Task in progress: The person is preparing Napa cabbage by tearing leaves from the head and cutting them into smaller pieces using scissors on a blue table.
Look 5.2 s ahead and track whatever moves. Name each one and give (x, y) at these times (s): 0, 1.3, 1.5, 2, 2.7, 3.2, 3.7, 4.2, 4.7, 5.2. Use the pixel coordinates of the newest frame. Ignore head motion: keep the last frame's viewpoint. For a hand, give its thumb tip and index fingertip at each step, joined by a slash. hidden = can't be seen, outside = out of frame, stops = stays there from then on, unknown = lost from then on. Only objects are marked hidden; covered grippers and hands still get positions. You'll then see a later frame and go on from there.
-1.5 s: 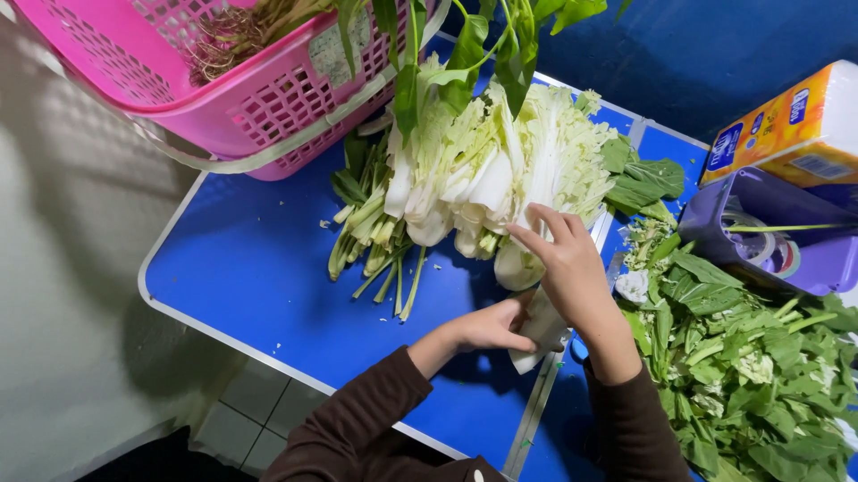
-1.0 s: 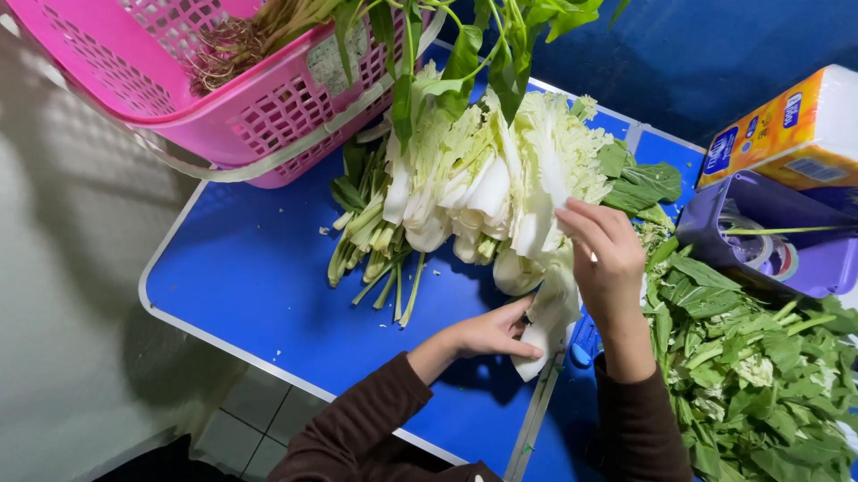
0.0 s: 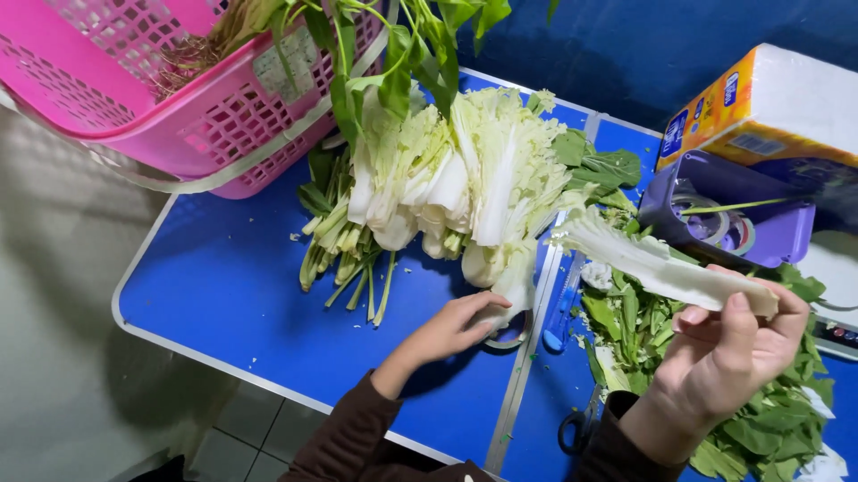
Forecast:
pale napa cabbage leaf: (509, 295) (485, 332) stops
pale napa cabbage leaf: (657, 265) (558, 271) (556, 271) (564, 281) (558, 295) (554, 310) (548, 314) (547, 280) (540, 287) (547, 279)
crumpled white tissue: (597, 274) (597, 274) (596, 277) (635, 269) (599, 272) (644, 284) (619, 283) (616, 278) (587, 299) (544, 298)
left hand: (495, 323)/(509, 308) (560, 260)/(573, 240) (554, 248)/(576, 234) (571, 258)/(587, 241) (575, 271)/(600, 263) (579, 277)/(603, 269) (590, 292)/(602, 289) (557, 275)/(567, 257) (552, 253)/(568, 212) (550, 263)/(570, 213)
right hand: (737, 292)/(760, 294) (590, 301)/(603, 258) (593, 293)/(591, 269) (622, 281)/(645, 268) (592, 278)/(601, 269) (636, 282)/(636, 275) (605, 286)/(614, 277) (613, 277)/(619, 262) (577, 311)/(584, 291) (537, 310)/(530, 302)

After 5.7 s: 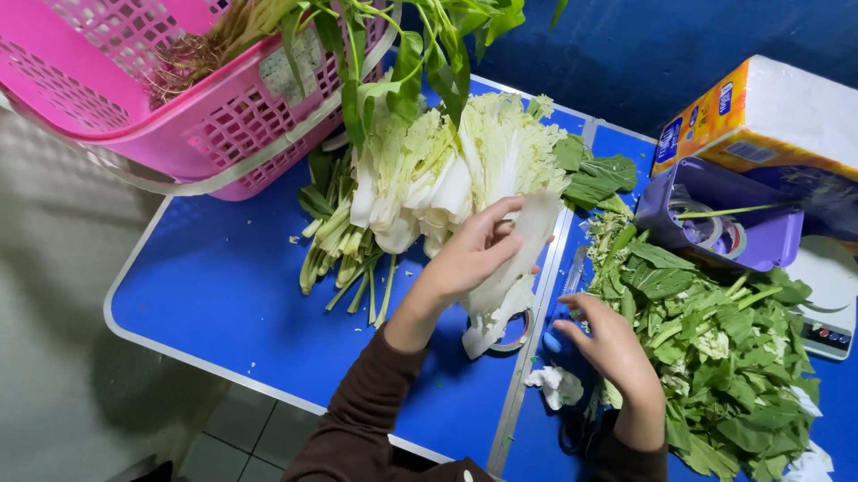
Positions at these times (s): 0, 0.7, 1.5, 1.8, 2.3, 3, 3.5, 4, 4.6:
pale napa cabbage leaf: (513, 264) (512, 271) (511, 262) (509, 262) (508, 267) (513, 273) (512, 279) (518, 282) (527, 275)
blue utility knife: (566, 301) (621, 280) (599, 305) (597, 305) (598, 306) (601, 312) (601, 319) (609, 320) (653, 293)
left hand: (523, 239)/(538, 202) (562, 263)/(553, 268) (567, 259)/(544, 275) (567, 259)/(544, 276) (572, 267)/(554, 278) (576, 279)/(552, 291) (580, 291)/(566, 299) (586, 292)/(574, 302) (590, 281)/(576, 295)
right hand: (554, 324)/(557, 302) (612, 304)/(620, 278) (591, 325)/(566, 327) (588, 324)/(565, 325) (589, 325)/(567, 323) (589, 330)/(565, 326) (589, 335)/(566, 326) (593, 333)/(571, 315) (622, 301)/(634, 284)

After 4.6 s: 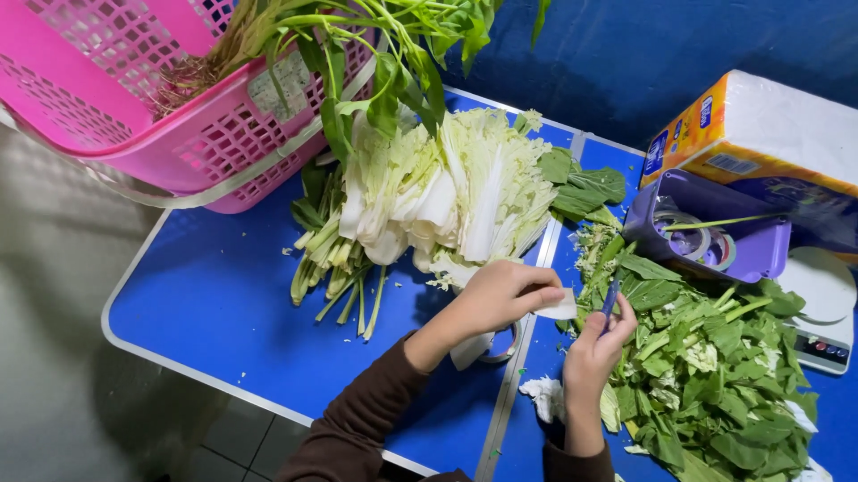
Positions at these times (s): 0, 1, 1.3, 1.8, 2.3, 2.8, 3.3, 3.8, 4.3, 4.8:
pale napa cabbage leaf: (472, 349) (472, 349) (472, 349) (472, 349) (472, 349) (472, 349) (452, 334) (523, 299) (498, 287) (505, 290)
pale napa cabbage leaf: (504, 287) (503, 273) (503, 273) (500, 272) (500, 271) (500, 272) (498, 273) (501, 286) (528, 291) (531, 294)
blue utility knife: (609, 304) (542, 343) (556, 353) (564, 341) (557, 327) (546, 314) (531, 299) stops
left hand: (564, 293)/(552, 306) (539, 275)/(552, 265) (537, 276)/(548, 269) (534, 274)/(543, 267) (534, 274)/(542, 268) (526, 273)/(536, 262) (519, 271)/(525, 266) (517, 272)/(518, 267) (541, 277)/(524, 278) (543, 281)/(543, 258)
right hand: (603, 314)/(616, 297) (547, 313)/(560, 291) (556, 329)/(557, 304) (577, 326)/(582, 298) (571, 333)/(568, 309) (547, 308)/(555, 284) (481, 339)/(461, 322) (563, 297)/(587, 259) (542, 294)/(550, 270) (545, 300)/(554, 272)

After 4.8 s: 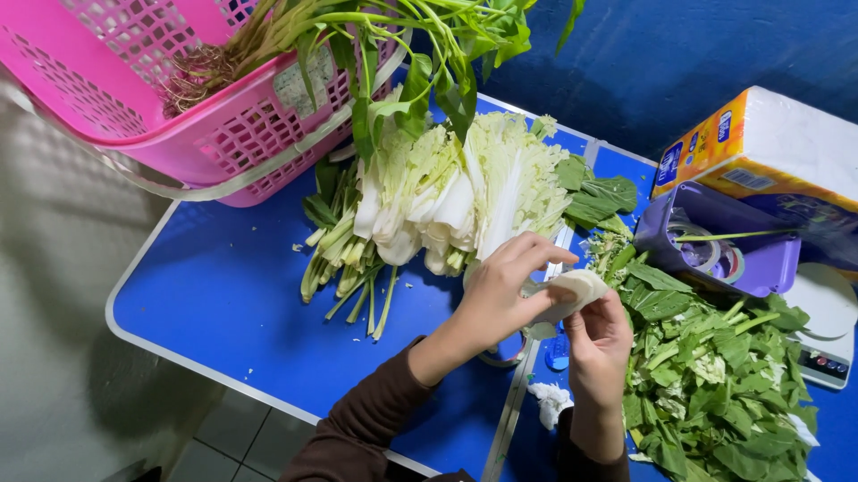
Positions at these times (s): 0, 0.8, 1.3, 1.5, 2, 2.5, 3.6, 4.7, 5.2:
pale napa cabbage leaf: (568, 300) (526, 373) (511, 382) (554, 399) (528, 417) (457, 398) (469, 385) stops
pale napa cabbage leaf: (556, 300) (529, 368) (514, 378) (557, 396) (531, 412) (461, 393) (472, 382) stops
pale napa cabbage leaf: (507, 193) (507, 193) (507, 193) (507, 193) (507, 193) (507, 193) (507, 193) (507, 196) (628, 208)
roll of tape: (500, 343) (500, 343) (499, 337) (498, 335) (537, 332) stops
left hand: (572, 288)/(573, 265) (556, 284)/(545, 269) (525, 304)/(511, 297) (461, 347)/(474, 340) (507, 356)/(518, 336) (465, 380)/(464, 328) (474, 342)/(480, 323) (486, 339)/(481, 331) (477, 364)/(484, 339)
right hand: (568, 306)/(578, 279) (547, 332)/(570, 293) (529, 346)/(545, 312) (578, 372)/(600, 332) (545, 385)/(563, 344) (472, 353)/(488, 319) (499, 292)/(508, 262) (487, 263)/(487, 243) (708, 252)/(694, 234)

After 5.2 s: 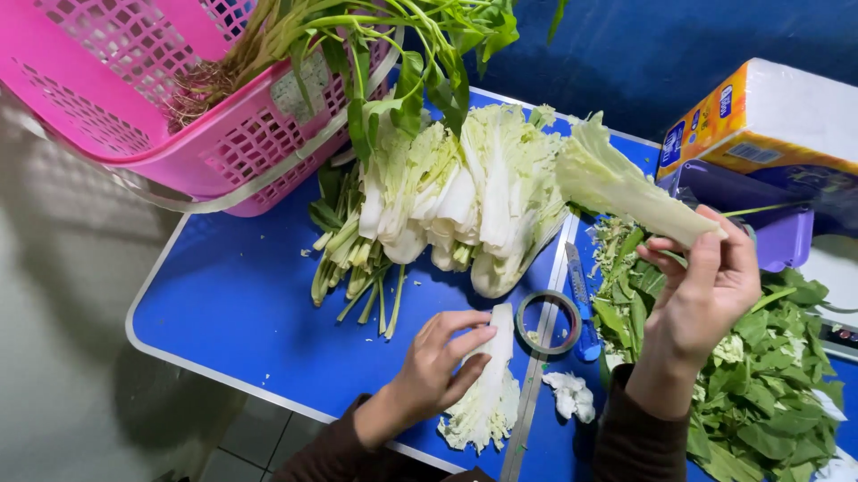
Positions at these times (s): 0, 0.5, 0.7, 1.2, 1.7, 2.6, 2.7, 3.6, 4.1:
pale napa cabbage leaf: (630, 190) (540, 134) (509, 165) (686, 180) (525, 344) (509, 279) (504, 284) (521, 263) (534, 267)
blue utility knife: (582, 303) (582, 303) (582, 303) (582, 303) (582, 303) (582, 303) (579, 282) (589, 286) (633, 263)
left hand: (486, 354)/(491, 329) (371, 421)/(378, 404) (338, 395)/(344, 382) (429, 342)/(428, 326) (580, 389)/(603, 331) (521, 288)/(550, 227) (555, 305)/(553, 239) (526, 271)/(535, 238) (537, 261)/(545, 230)
right hand: (714, 229)/(699, 211) (535, 227)/(537, 207) (499, 232)/(495, 219) (768, 258)/(781, 243) (590, 396)/(577, 375) (583, 330)/(603, 294) (581, 329)/(602, 297) (607, 330)/(607, 296) (640, 317)/(648, 284)

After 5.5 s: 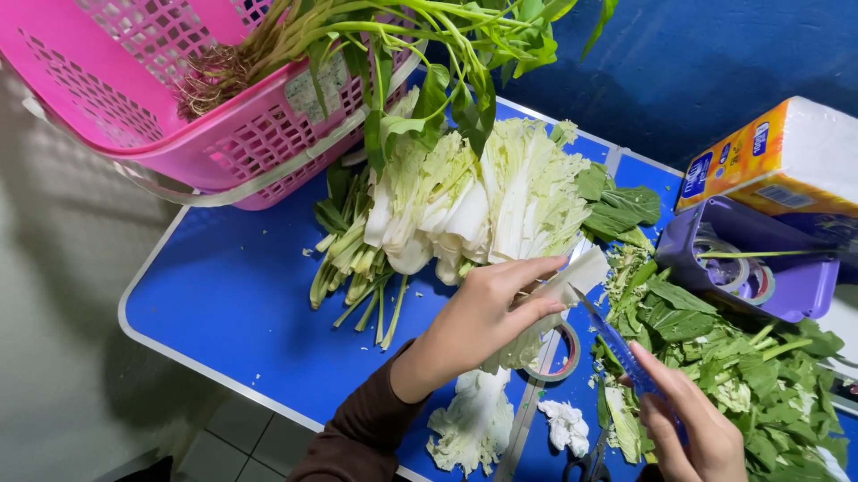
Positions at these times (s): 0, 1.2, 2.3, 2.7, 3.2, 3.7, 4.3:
pale napa cabbage leaf: (543, 305) (531, 326) (530, 333) (531, 344) (540, 365) (520, 337) (530, 330)
blue utility knife: (622, 352) (631, 409) (626, 397) (628, 396) (643, 393) (705, 339) (618, 337)
left hand: (558, 306)/(566, 257) (567, 315)/(578, 319) (569, 317)/(581, 327) (572, 322)/(588, 334) (586, 352)/(602, 355) (562, 317)/(569, 330) (561, 316)/(578, 325)
right hand: (646, 402)/(634, 344) (633, 433)/(640, 376) (628, 417)/(638, 368) (632, 414)/(643, 368) (636, 408)/(650, 363) (714, 373)/(730, 332) (604, 337)/(625, 308)

